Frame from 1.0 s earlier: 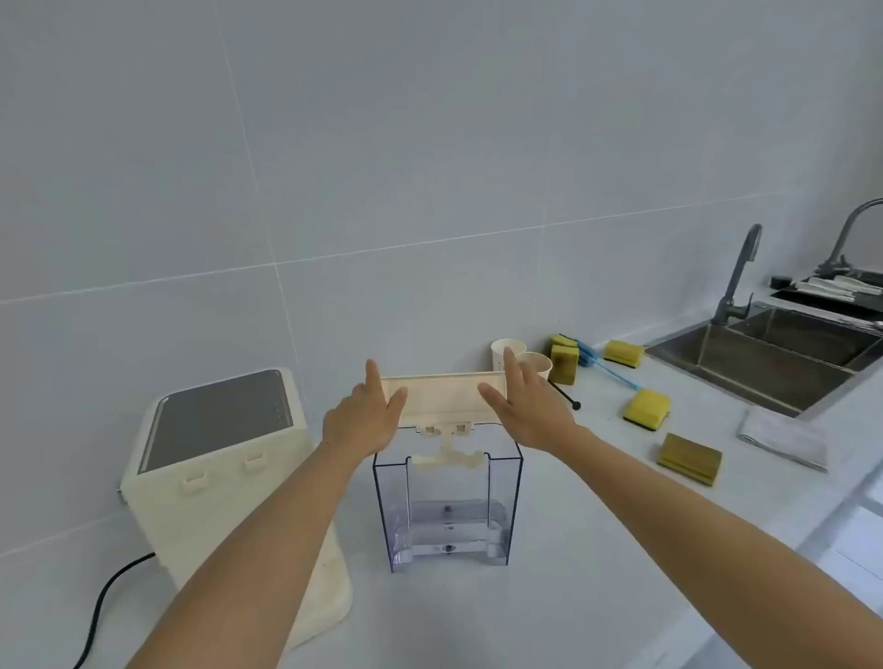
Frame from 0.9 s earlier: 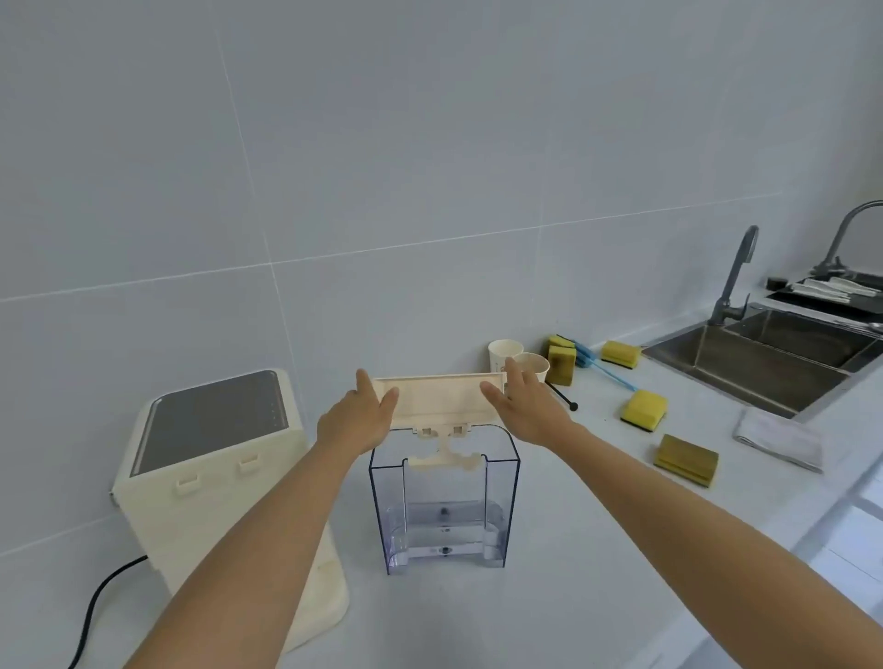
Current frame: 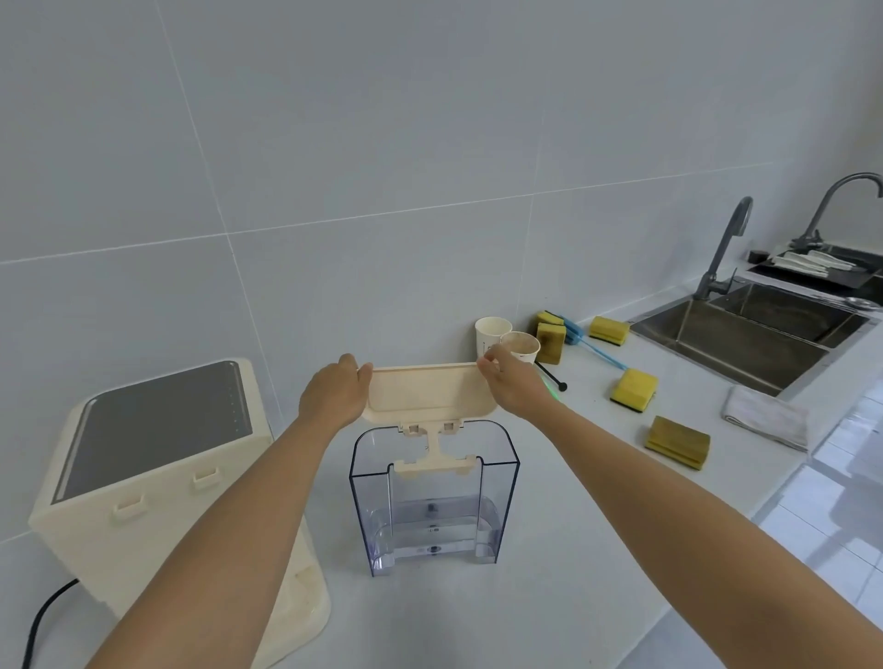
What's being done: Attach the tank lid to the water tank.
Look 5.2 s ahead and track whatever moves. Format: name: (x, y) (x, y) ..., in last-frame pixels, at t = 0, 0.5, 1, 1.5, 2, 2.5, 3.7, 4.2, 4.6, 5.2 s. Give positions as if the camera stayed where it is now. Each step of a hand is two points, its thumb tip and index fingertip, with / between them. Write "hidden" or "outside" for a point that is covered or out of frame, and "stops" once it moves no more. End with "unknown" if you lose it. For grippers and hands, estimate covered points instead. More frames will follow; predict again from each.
cream plastic tank lid: (429, 392) (431, 406) (435, 435) (434, 446) (430, 444) (430, 443) (432, 441) (435, 453) (423, 452) (405, 455)
clear plastic water tank: (433, 508) (433, 508) (433, 508) (433, 508) (433, 508) (438, 514) (452, 542) (453, 559) (439, 566) (419, 528)
left hand: (362, 360)/(351, 379) (358, 376)/(347, 410) (355, 430)/(351, 436) (356, 446)/(350, 443) (370, 457)/(327, 457) (375, 449)/(342, 454) (466, 465)/(436, 416) (492, 480)/(479, 457) (472, 528)/(464, 516) (373, 491)/(388, 448)
right hand: (484, 357)/(485, 363) (498, 377)/(498, 386) (503, 428)/(503, 426) (502, 449)/(505, 438) (463, 409)/(475, 391) (463, 426)/(472, 427) (425, 404)/(411, 386) (372, 434)/(367, 430) (378, 418)/(377, 425) (424, 416)/(439, 421)

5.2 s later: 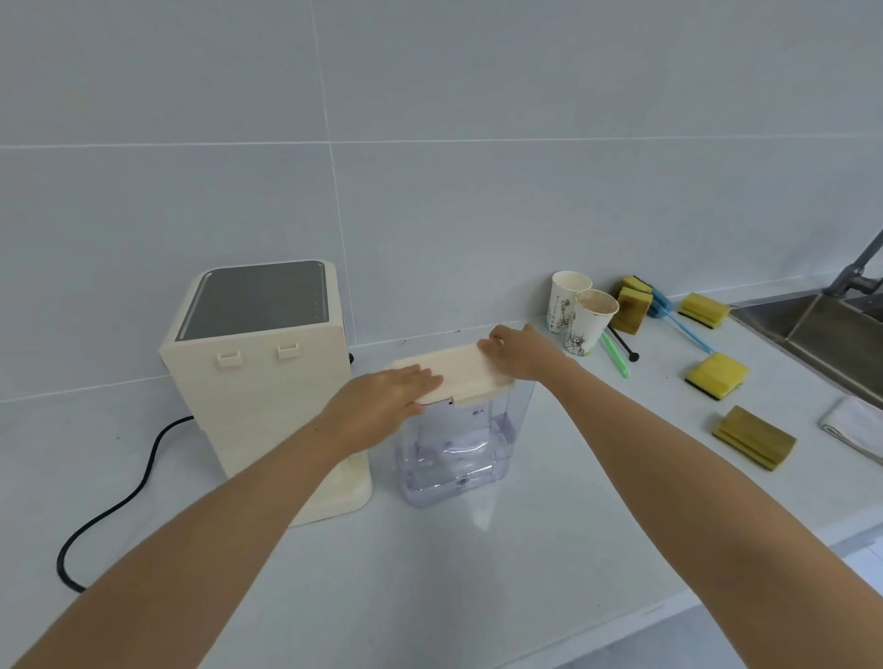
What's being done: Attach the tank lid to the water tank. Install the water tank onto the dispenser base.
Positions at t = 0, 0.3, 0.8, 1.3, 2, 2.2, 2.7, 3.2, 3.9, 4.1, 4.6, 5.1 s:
cream plastic tank lid: (458, 372) (459, 372) (465, 370) (466, 371) (432, 343) (392, 329) (271, 312) (259, 327) (268, 353) (270, 355) (269, 357) (260, 357)
clear plastic water tank: (459, 441) (458, 442) (458, 440) (459, 442) (432, 425) (397, 419) (286, 412) (265, 418) (273, 437) (273, 439) (273, 441) (264, 445)
left hand: (423, 394)/(444, 361) (405, 382)/(418, 353) (425, 426)/(387, 357) (430, 445)/(406, 391) (401, 430)/(367, 381) (361, 431)/(336, 387) (236, 429)/(237, 388) (216, 431)/(215, 389) (222, 452)/(218, 408) (223, 457)/(221, 414) (225, 458)/(222, 413) (223, 420)/(197, 397)
right hand: (483, 341)/(497, 352) (500, 356)/(514, 361) (503, 397)/(541, 341) (493, 451)/(517, 391) (474, 427)/(487, 377) (441, 415)/(455, 362) (331, 412)/(350, 364) (313, 422)/(327, 370) (313, 440)/(331, 387) (311, 441)/(331, 387) (310, 448)/(332, 387) (299, 432)/(353, 348)

